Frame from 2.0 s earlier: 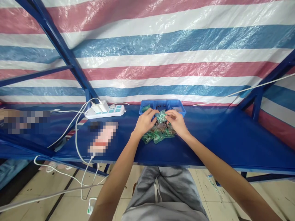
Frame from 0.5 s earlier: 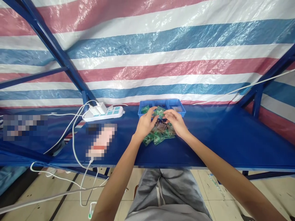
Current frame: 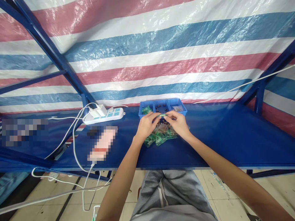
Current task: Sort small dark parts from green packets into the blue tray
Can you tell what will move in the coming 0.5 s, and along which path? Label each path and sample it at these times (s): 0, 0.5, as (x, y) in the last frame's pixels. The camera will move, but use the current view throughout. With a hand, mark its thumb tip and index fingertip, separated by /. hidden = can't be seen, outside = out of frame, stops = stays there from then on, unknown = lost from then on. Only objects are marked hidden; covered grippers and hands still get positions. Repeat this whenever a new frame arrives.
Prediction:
left hand: (160, 118)/(162, 115) (152, 110)/(154, 109)

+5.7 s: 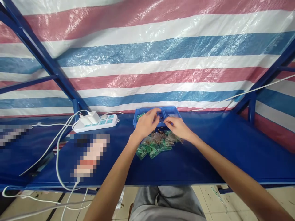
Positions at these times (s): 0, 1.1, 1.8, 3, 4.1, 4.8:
clear packet of brownish parts: hidden (175, 132) (164, 126) (161, 129) (162, 128) (174, 118)
left hand: (157, 118)/(160, 114) (153, 128)/(156, 127) (158, 131)/(160, 125) (160, 131)/(160, 127) (160, 131)/(161, 130) (156, 129)/(157, 125)
right hand: (167, 124)/(165, 126) (171, 135)/(173, 135) (164, 125)/(166, 123) (163, 127)/(164, 131) (163, 127)/(163, 130) (175, 116)/(175, 112)

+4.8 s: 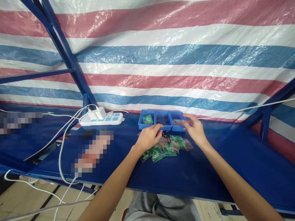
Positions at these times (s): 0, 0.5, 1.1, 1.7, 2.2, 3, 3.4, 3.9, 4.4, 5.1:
left hand: (162, 131)/(163, 128) (156, 130)/(160, 130) (130, 132)/(128, 126) (155, 134)/(159, 134) (163, 128)/(161, 130) (167, 131)/(165, 132) (166, 132)/(166, 131) (165, 130)/(167, 130) stops
right hand: (182, 120)/(182, 117) (171, 134)/(166, 134) (169, 136)/(164, 135) (167, 135)/(163, 135) (168, 136)/(166, 137) (170, 130)/(168, 132) (169, 130)/(168, 133) stops

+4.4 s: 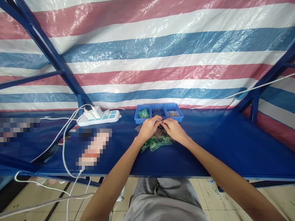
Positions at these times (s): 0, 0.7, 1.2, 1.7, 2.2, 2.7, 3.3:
small dark part: (162, 122) (162, 121) (161, 121) (161, 121) (162, 121) (162, 113) hidden
left hand: (160, 121)/(163, 121) (160, 121)/(162, 121) (160, 122)/(163, 120) (162, 123)/(163, 124) (162, 122)/(160, 128) (156, 121)/(157, 119) (159, 131)/(159, 129)
right hand: (162, 124)/(162, 126) (163, 124)/(161, 124) (162, 122)/(164, 124) (163, 122)/(162, 122) (164, 122)/(162, 122) (165, 114)/(164, 113) (162, 127)/(162, 129)

